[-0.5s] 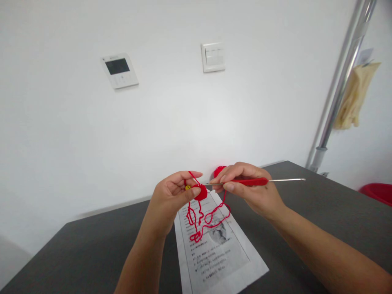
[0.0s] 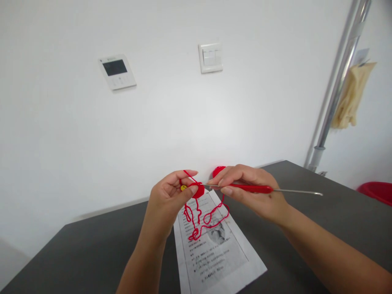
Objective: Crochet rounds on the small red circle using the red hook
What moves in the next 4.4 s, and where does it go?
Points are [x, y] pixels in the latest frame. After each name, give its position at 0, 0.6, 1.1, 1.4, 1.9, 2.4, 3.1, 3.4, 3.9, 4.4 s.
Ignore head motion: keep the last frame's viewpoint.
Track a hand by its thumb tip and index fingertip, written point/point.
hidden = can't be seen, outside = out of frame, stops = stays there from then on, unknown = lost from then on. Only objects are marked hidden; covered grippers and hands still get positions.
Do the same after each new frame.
red-handled crochet hook: [258, 189] [250, 216] [256, 196] [267, 199] [264, 210] [251, 222] [251, 186] [249, 203] [246, 206] [249, 207]
small red crocheted circle with yellow stitch marker: [197, 190] [199, 191] [198, 196] [201, 197] [199, 194] [210, 193] [196, 186] [199, 196] [200, 197] [203, 192]
left hand: [199, 185]/[196, 174] [200, 186]/[195, 166] [201, 190]/[197, 168] [204, 190]/[199, 170] [200, 191]/[197, 168] [209, 186]/[201, 167] [194, 180]/[194, 169] [202, 191]/[201, 176] [203, 191]/[204, 174] [208, 186]/[198, 163]
right hand: [220, 191]/[219, 190] [218, 203]/[212, 202] [225, 198]/[222, 200] [227, 200]/[228, 205] [221, 203]/[218, 209] [219, 203]/[213, 203] [214, 185]/[215, 188] [213, 198]/[210, 200] [211, 199]/[206, 201] unknown

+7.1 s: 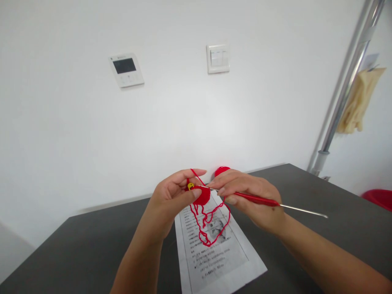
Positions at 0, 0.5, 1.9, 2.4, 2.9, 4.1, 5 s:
red-handled crochet hook: [263, 201] [260, 196] [260, 193] [261, 196] [262, 244] [262, 199] [269, 195]
small red crocheted circle with yellow stitch marker: [202, 195] [203, 197] [206, 199] [207, 202] [210, 191] [207, 193] [206, 197]
left hand: [205, 188]/[206, 174] [205, 191]/[205, 175] [210, 196]/[208, 174] [212, 198]/[209, 175] [206, 192]/[207, 177] [211, 191]/[203, 167] [207, 189]/[203, 172]
right hand: [224, 198]/[218, 201] [224, 196]/[217, 198] [227, 197]/[220, 194] [229, 203]/[220, 204] [224, 219]/[218, 226] [225, 195]/[218, 197] [229, 194]/[228, 203]

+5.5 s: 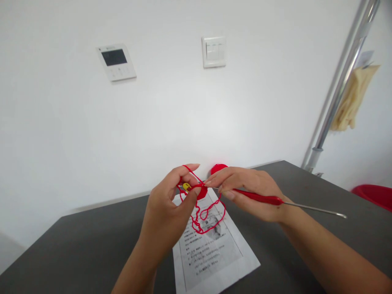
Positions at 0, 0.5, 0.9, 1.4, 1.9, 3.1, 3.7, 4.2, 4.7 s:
red-handled crochet hook: [269, 199] [259, 195] [265, 197] [276, 210] [271, 225] [245, 215] [250, 192] [241, 180] [246, 204]
small red crocheted circle with yellow stitch marker: [200, 191] [199, 195] [200, 197] [201, 191] [199, 188] [202, 186] [196, 181] [194, 184] [197, 190]
left hand: [197, 186]/[197, 169] [199, 187]/[196, 168] [201, 190]/[197, 169] [196, 186]/[199, 175] [196, 189]/[210, 178] [199, 181]/[194, 160] [193, 177]/[193, 161] [197, 179]/[194, 166] [199, 186]/[198, 173]
right hand: [223, 190]/[218, 201] [226, 195]/[218, 199] [227, 197]/[220, 202] [226, 196]/[217, 204] [218, 204]/[209, 206] [210, 192]/[207, 192] [213, 185]/[209, 186] [212, 182]/[212, 182] [211, 194]/[208, 193]

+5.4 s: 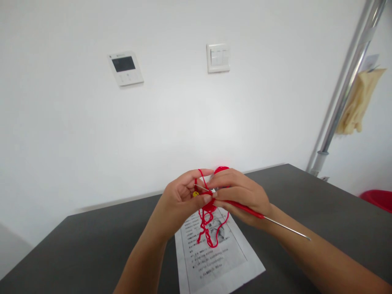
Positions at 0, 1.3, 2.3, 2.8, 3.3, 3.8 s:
red-handled crochet hook: [251, 212] [254, 215] [262, 219] [269, 201] [268, 203] [278, 200]
small red crocheted circle with yellow stitch marker: [208, 202] [204, 203] [198, 204] [204, 196] [204, 199] [206, 200]
left hand: [217, 199]/[214, 175] [211, 201]/[215, 175] [208, 199]/[207, 181] [205, 189]/[207, 176] [205, 191]/[205, 178] [208, 194]/[208, 181]
right hand: [215, 204]/[212, 202] [219, 209]/[212, 205] [225, 213]/[216, 212] [229, 199]/[225, 197] [227, 200]/[226, 199] [232, 203]/[234, 206]

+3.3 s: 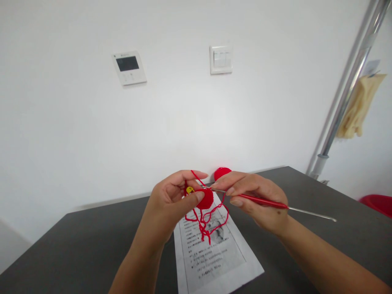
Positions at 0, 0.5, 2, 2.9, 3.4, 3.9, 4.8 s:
red-handled crochet hook: [269, 203] [279, 201] [282, 221] [264, 206] [256, 200] [249, 211] [244, 210]
small red crocheted circle with yellow stitch marker: [205, 198] [207, 200] [206, 195] [209, 187] [200, 182] [203, 197] [205, 189]
left hand: [206, 191]/[207, 178] [209, 194]/[209, 181] [205, 193]/[216, 195] [209, 183]/[203, 164] [195, 178]/[199, 166] [210, 194]/[212, 180] [209, 185]/[205, 167]
right hand: [228, 200]/[227, 199] [234, 203]/[235, 206] [228, 206]/[223, 213] unknown

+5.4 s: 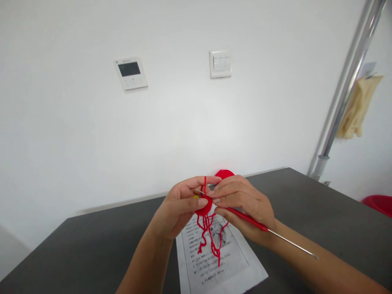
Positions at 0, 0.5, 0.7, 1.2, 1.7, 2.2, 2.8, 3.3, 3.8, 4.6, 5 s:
red-handled crochet hook: [254, 222] [264, 218] [267, 219] [275, 221] [266, 205] [267, 220] [271, 209] [273, 214] [260, 218] [246, 222] [249, 208]
small red crocheted circle with yellow stitch marker: [204, 205] [190, 202] [190, 203] [203, 205] [207, 202] [208, 202] [206, 204] [207, 202] [210, 198] [213, 189] [197, 184]
left hand: [212, 201]/[217, 181] [198, 201]/[208, 183] [196, 204]/[209, 189] [212, 202]/[212, 188] [207, 192]/[209, 184] [211, 197]/[212, 188] [204, 196]/[209, 187] [202, 195]/[207, 185] [205, 192]/[213, 187] [218, 185]/[211, 171] [197, 180]/[201, 171]
right hand: [217, 209]/[212, 208] [225, 212]/[220, 214] [228, 216]/[222, 217] [229, 212]/[224, 212] [229, 203]/[226, 203] [226, 208]/[221, 209] [231, 210]/[226, 217] [230, 208]/[223, 217] [216, 202]/[214, 199] [218, 199]/[217, 197] [218, 197]/[212, 196]

